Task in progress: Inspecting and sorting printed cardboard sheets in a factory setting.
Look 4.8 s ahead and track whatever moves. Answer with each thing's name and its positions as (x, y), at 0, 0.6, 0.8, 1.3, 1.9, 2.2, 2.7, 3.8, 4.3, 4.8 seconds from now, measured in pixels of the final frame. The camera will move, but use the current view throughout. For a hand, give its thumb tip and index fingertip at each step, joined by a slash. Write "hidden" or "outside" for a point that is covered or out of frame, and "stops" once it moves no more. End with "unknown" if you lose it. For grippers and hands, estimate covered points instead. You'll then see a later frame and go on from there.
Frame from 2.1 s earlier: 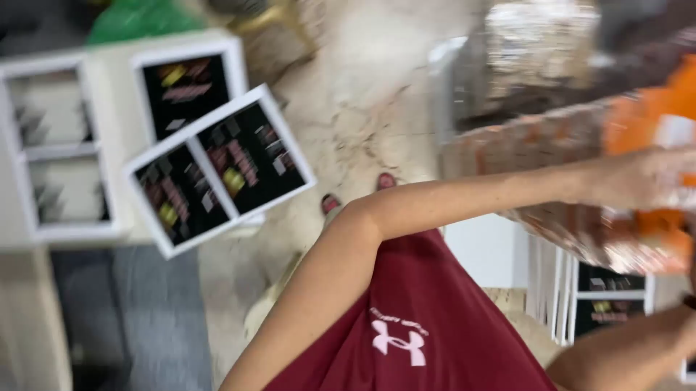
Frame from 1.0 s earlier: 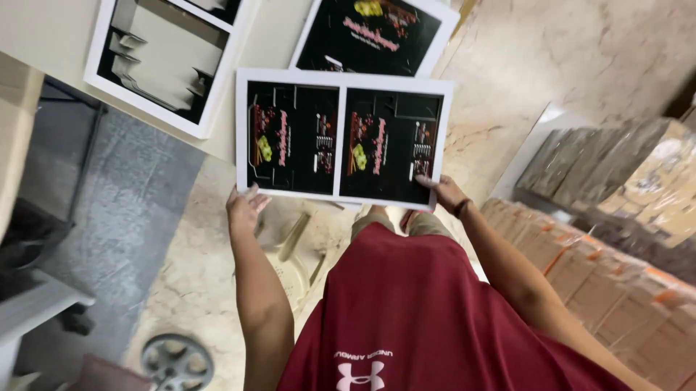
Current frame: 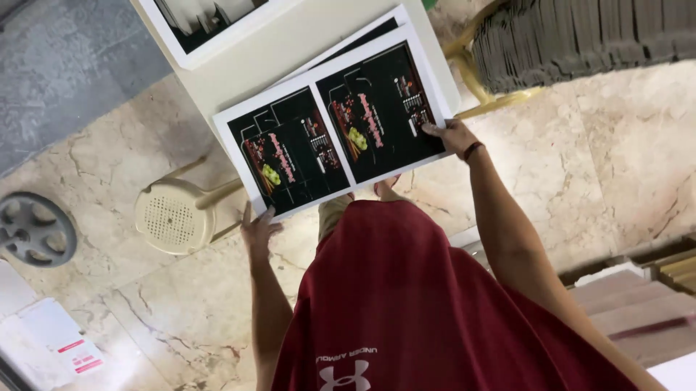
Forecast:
black printed die-cut sheets with white border: (332, 133) (333, 123) (334, 113) (333, 112) (338, 123) (338, 119) (339, 119) (352, 127) (386, 124) (387, 129)
black printed box blanks: hidden hidden hidden hidden hidden hidden hidden hidden (390, 101) (492, 84)
left hand: (270, 209)/(245, 204) (428, 128)/(381, 88) (430, 124)/(382, 81) (374, 146)/(409, 110) (382, 160)/(414, 118) (367, 135)/(412, 131) (365, 135)/(412, 133) (415, 168)/(421, 128) (431, 167)/(414, 158) (421, 159)/(406, 157)
right hand: (421, 125)/(426, 127) (422, 139)/(448, 149) (407, 151)/(439, 157) (389, 154)/(382, 176) (388, 161)/(406, 182) (387, 148)/(385, 169) (386, 149)/(383, 169) (443, 135)/(446, 140) (437, 121)/(426, 144) (526, 98)/(518, 94)

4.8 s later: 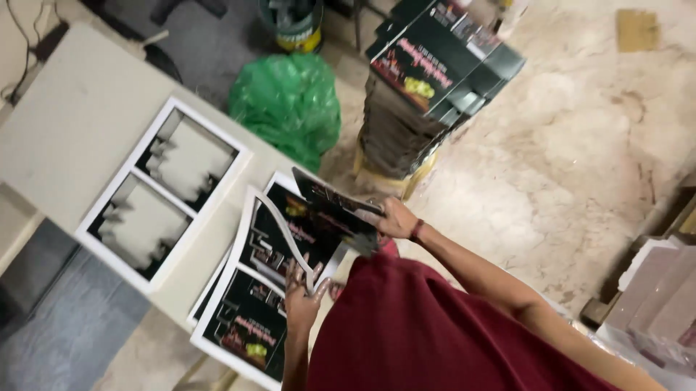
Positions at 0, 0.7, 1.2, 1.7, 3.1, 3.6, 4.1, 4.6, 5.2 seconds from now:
black printed die-cut sheets with white border: (264, 288) (266, 291) (262, 298) (236, 317) (252, 309) (247, 319) (256, 303) (263, 303) (168, 296)
black printed box blanks: (339, 212) (447, 59) (452, 62) stops
left hand: (331, 281)/(323, 283) (353, 261)/(347, 251) (352, 271)/(346, 262) (309, 309)/(283, 285) (275, 353)/(281, 312) (268, 346)/(270, 318) (254, 379)/(241, 383) (251, 375)/(234, 386) (158, 363)/(139, 374)
right hand: (357, 214)/(358, 211) (496, 53)/(499, 66) (459, 190)/(455, 194) (294, 329)/(302, 311) (283, 349)/(298, 364) (271, 365)/(283, 366) (350, 261)/(360, 248) (334, 237)/(342, 220) (283, 203)/(287, 191)

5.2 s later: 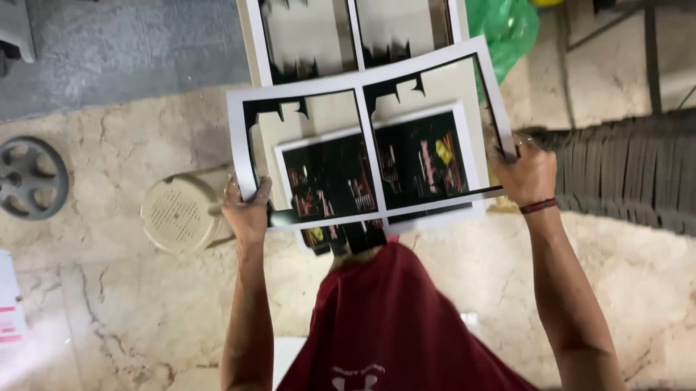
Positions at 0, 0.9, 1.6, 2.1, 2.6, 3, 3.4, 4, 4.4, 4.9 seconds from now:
black printed die-cut sheets with white border: (368, 143) (352, 9) (350, 56) stops
black printed box blanks: (332, 201) (332, 201) (338, 206) (323, 219) (680, 166) outside outside outside stops
left hand: (270, 176)/(245, 168) (292, 98)/(293, 57) (314, 211)/(276, 193) (286, 232)/(279, 222) (588, 185)/(576, 120) outside outside (400, 187)/(387, 174) (290, 214)/(281, 209) (291, 200)/(284, 194)
right hand: (490, 149)/(506, 142) (426, 70)/(430, 54) (378, 203)/(382, 181) (360, 212)/(360, 206) outside outside outside (591, 215)/(595, 205) (463, 188)/(467, 188) (463, 190)/(472, 193)

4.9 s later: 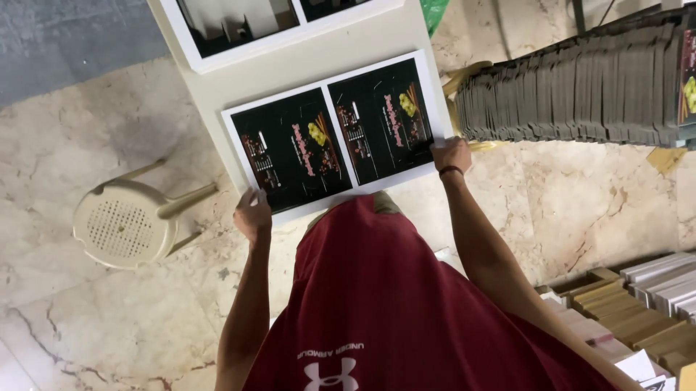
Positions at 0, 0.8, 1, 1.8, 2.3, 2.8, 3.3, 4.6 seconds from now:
black printed die-cut sheets with white border: (339, 137) (338, 133) (338, 135) (338, 153) (343, 158) (347, 155) (346, 153) (342, 152)
left hand: (260, 188)/(251, 183) (261, 189)/(254, 183) (260, 196)/(252, 185) (259, 212)/(244, 202) (402, 161)/(368, 133) (426, 156)/(388, 114) (413, 157)/(405, 115) (372, 164)/(395, 141)
right hand: (433, 142)/(441, 143) (431, 144)/(444, 143) (437, 139)/(450, 133) (421, 168)/(423, 165) (423, 157)/(433, 157) (426, 161)/(442, 165) (424, 124)/(430, 130) (435, 186)/(434, 179)

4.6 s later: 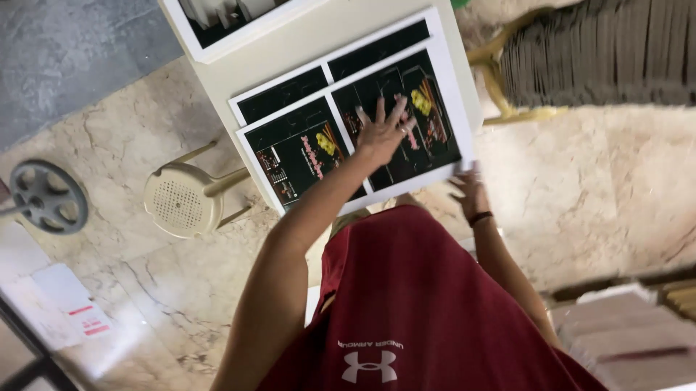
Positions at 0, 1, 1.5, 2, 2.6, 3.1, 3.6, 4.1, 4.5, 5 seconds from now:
black printed die-cut sheets with white border: (352, 139) (358, 140) (362, 143) (362, 138) (369, 141) (358, 146) (363, 143) (359, 151) stops
left hand: (384, 151)/(411, 124) (422, 162)/(432, 107) (427, 154)/(441, 105) (416, 148)/(442, 107) (406, 133)/(436, 108) (304, 126)/(292, 101) (294, 174)/(297, 133) (308, 207)/(331, 163) (347, 203)/(348, 158) (337, 187)/(353, 156)
right hand: (460, 173)/(462, 164) (416, 172)/(409, 183) (429, 163)/(421, 174) (425, 160)/(427, 169) (434, 162)/(430, 174) (350, 201)/(356, 204) (312, 219)/(314, 219) (302, 225)/(302, 226) (336, 215)/(339, 218) (345, 207)/(348, 207)

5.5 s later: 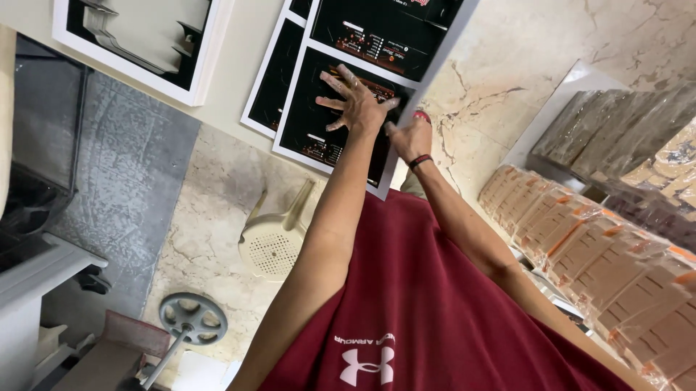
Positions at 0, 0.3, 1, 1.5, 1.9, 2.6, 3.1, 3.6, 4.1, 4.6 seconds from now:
black printed die-cut sheets with white border: (364, 65) (368, 65) (359, 50) (365, 58) (384, 71) (413, 51) (348, 80) (341, 70) (343, 55) (344, 58)
left hand: (401, 102)/(336, 69) (380, 110)/(347, 70) (376, 141)/(379, 113) (362, 131)/(374, 108) (346, 20)/outside (347, 118)/(340, 112) (404, 149)/(395, 127) (429, 43)/(402, 16) outside (415, 53)/outside
right hand: (389, 124)/(406, 140) (389, 127)/(410, 130) (372, 111)/(378, 100) (382, 116)/(392, 111) (427, 78)/(430, 79) (515, 2)/outside outside (449, 19)/(463, 24) (444, 11)/(482, 1) (422, 45)/(426, 72)

